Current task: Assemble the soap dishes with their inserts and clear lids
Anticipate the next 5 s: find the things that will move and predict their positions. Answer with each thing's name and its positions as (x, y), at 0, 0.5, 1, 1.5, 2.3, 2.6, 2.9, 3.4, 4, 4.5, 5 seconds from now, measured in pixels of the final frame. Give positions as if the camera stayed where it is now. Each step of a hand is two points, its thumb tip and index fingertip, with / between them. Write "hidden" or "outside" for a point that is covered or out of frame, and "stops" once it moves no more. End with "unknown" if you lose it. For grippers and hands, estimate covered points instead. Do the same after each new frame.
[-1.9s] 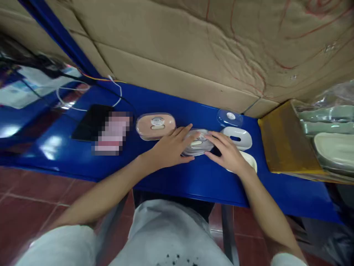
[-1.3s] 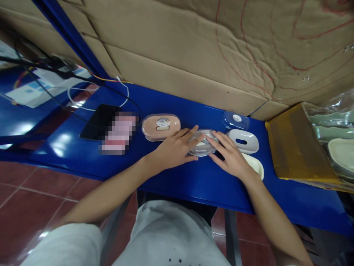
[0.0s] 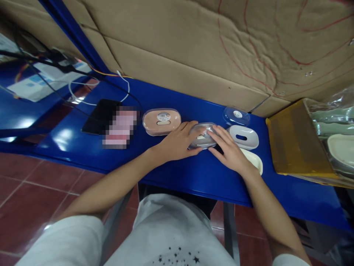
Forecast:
grey slotted soap dish insert: (202, 137) (201, 118) stops
white slotted soap dish insert: (243, 137) (243, 137) (245, 136) (240, 136) (216, 146) (215, 147) (215, 146) (214, 146) (213, 145) (212, 144) (233, 130)
clear oval lid with sticker: (205, 133) (202, 114) stops
clear oval lid with sticker: (237, 115) (237, 115) (237, 115) (237, 115) (237, 115) (237, 115) (236, 116) (236, 128) (215, 140) (213, 141) (236, 126)
cream soap dish base: (253, 162) (253, 162) (240, 158) (220, 149) (216, 148) (214, 147) (214, 147) (216, 147) hidden hidden hidden
left hand: (200, 148)/(205, 130) (213, 141)/(223, 131) (228, 168)/(238, 151) (206, 158)/(216, 138) (207, 159)/(218, 133) (208, 159)/(217, 135) (207, 158)/(216, 135) (207, 154)/(215, 130) (207, 154)/(215, 127) (207, 154)/(216, 129) (170, 130)/(170, 107)
right hand: (211, 148)/(207, 130) (245, 145)/(252, 125) (244, 145)/(247, 125) (236, 146)/(240, 128) (218, 158)/(215, 137) (216, 160)/(213, 137) (232, 132)/(237, 119) (230, 137)/(237, 121) (213, 156)/(213, 134) (212, 156)/(211, 134) (236, 139)/(236, 126)

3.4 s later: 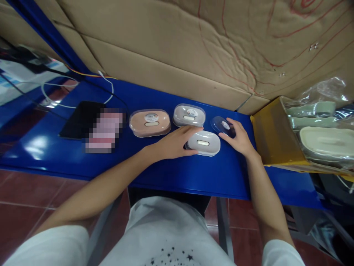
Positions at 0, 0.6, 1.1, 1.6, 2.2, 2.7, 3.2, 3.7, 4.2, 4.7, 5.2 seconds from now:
pink slotted soap dish insert: (150, 124) (150, 124) (150, 124) (156, 124) (163, 137) (163, 137) (170, 144) (154, 121) (158, 122) (157, 129) (157, 123)
white slotted soap dish insert: (204, 143) (203, 143) (202, 142) (221, 128) (225, 128) stops
clear oval lid with sticker: (151, 118) (151, 118) (151, 118) (154, 117) (154, 105) stops
clear oval lid with sticker: (224, 126) (204, 138) (203, 139) (223, 124) (227, 123) stops
left hand: (197, 152)/(204, 128) (197, 152)/(204, 125) (197, 152)/(204, 127) (159, 130)/(158, 107) (159, 118)/(155, 99) (163, 126)/(165, 115) (170, 154)/(172, 144) (156, 131)/(155, 118) (159, 133)/(161, 115) (160, 141)/(161, 123) (157, 139)/(163, 119)
right hand: (219, 134)/(225, 119) (203, 154)/(202, 132) (202, 154)/(200, 132) (225, 136)/(224, 123) (194, 155)/(185, 146) (198, 152)/(190, 145) (198, 151)/(192, 145) (199, 152)/(192, 145) (199, 152)/(192, 145) (198, 153)/(192, 145) (181, 175)/(171, 163)

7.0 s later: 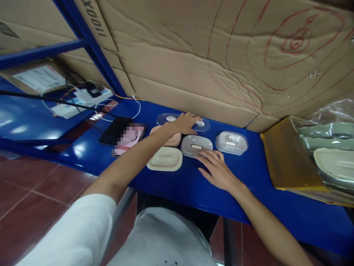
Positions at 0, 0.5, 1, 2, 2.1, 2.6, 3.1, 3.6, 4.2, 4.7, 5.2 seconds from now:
grey slotted soap dish insert: (197, 146) (197, 148) (199, 149) (199, 136) (199, 136) (200, 136) (197, 138) stops
white slotted soap dish insert: (231, 144) (231, 144) (231, 144) (231, 144) (231, 144) (231, 144) (230, 143) (230, 157) (228, 159) stops
clear oval lid with sticker: (233, 139) (233, 139) (233, 139) (233, 139) (233, 139) (233, 139) (231, 139) (232, 151) (222, 130) stops
cream soap dish base: (197, 147) (199, 147) (197, 160) (199, 156) (199, 156) (197, 157) (187, 153) stops
left hand: (195, 134)/(201, 121) (195, 151)/(198, 141) (196, 156)/(196, 150) (195, 143)/(197, 132) (195, 143)/(197, 131) (199, 144)/(202, 129) (197, 149)/(202, 130) (207, 163)/(216, 147) (213, 176)/(220, 169) (212, 171)/(217, 165) (212, 169)/(217, 165)
right hand: (200, 168)/(194, 158) (207, 160)/(203, 148) (208, 160)/(206, 145) (199, 168)/(190, 166) (199, 169)/(190, 166) (197, 170)/(188, 169) (228, 153)/(233, 135) (234, 155)/(233, 143) (222, 138)/(224, 128) (229, 167)/(227, 158) (229, 174)/(225, 159)

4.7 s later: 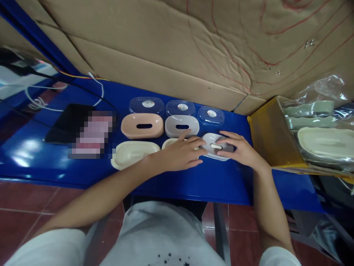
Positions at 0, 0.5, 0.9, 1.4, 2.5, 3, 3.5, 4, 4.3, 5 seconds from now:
pink slotted soap dish insert: (142, 126) (142, 126) (142, 126) (142, 126) (142, 126) (142, 126) (145, 127) (142, 126) (136, 131) (132, 156)
white slotted soap dish insert: (217, 146) (217, 147) (218, 144) (228, 128) (216, 132) (215, 132) (219, 132) stops
left hand: (200, 160)/(205, 153) (201, 158)/(205, 153) (203, 160)/(215, 151) (204, 170)/(206, 166) (204, 173)/(208, 169) (168, 141)/(174, 124) (146, 137)/(147, 114) (136, 137)/(139, 114) (131, 145)/(132, 119) (123, 169)/(132, 145)
right hand: (218, 153)/(216, 144) (218, 161)/(213, 146) (223, 158)/(218, 148) (224, 141)/(228, 127) (219, 143)/(212, 136) (219, 142)/(215, 133) (191, 146)/(185, 136) (156, 136)/(147, 116) (153, 145)/(138, 120) (148, 168)/(133, 147)

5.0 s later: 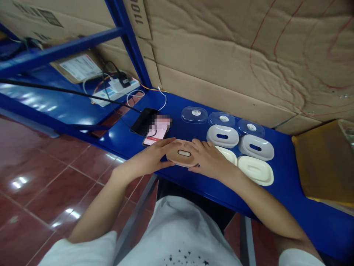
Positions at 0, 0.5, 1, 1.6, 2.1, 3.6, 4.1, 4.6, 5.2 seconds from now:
pink slotted soap dish insert: (183, 153) (187, 150) (193, 142) (194, 143) (196, 144) (194, 124) stops
grey slotted soap dish insert: (222, 136) (222, 136) (222, 136) (222, 136) (222, 136) (227, 133) (231, 153) (226, 155) (223, 151)
clear oval lid with sticker: (195, 115) (195, 115) (196, 114) (196, 134) (196, 139) (195, 120) stops
cream soap dish base: (184, 154) (188, 149) (193, 142) hidden hidden hidden hidden hidden hidden
left hand: (174, 162)/(183, 144) (178, 159)/(186, 142) (195, 124)/(199, 106) (194, 139)/(202, 121) (191, 150)/(199, 131) (220, 150)/(228, 138) (219, 176)/(235, 147) (215, 166)/(232, 149) (213, 161)/(229, 147)
right hand: (191, 166)/(184, 146) (195, 162)/(187, 142) (202, 153)/(198, 131) (210, 145)/(208, 122) (204, 153)/(199, 133) (228, 144)/(224, 125) (232, 167)/(227, 146) (226, 167)/(227, 146) (223, 163)/(225, 143)

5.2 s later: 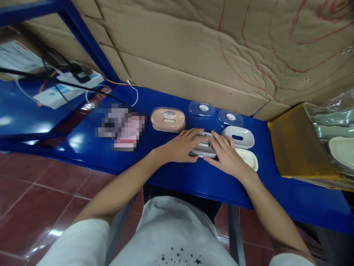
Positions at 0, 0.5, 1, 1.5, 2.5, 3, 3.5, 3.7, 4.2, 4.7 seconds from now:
grey slotted soap dish insert: (204, 145) (203, 145) (202, 143) (202, 143) (208, 143) (209, 141) (210, 139) stops
clear oval lid with sticker: (202, 110) (202, 110) (205, 110) (206, 133) (208, 138) (210, 137) (210, 135) stops
left hand: (195, 156)/(209, 140) (201, 157)/(210, 135) (205, 121)/(207, 103) (206, 146)/(211, 124) (204, 152)/(211, 132) (209, 151)/(212, 131) (208, 148)/(213, 129) (208, 149)/(212, 129) (212, 149)/(213, 131) (209, 148)/(213, 132)
right hand: (205, 157)/(206, 136) (207, 157)/(206, 136) (210, 150)/(210, 132) (213, 148)/(215, 129) (210, 153)/(209, 133) (211, 152)/(211, 132) (212, 149)/(214, 125) (212, 149)/(214, 126) (212, 149)/(217, 124) (212, 149)/(214, 126)

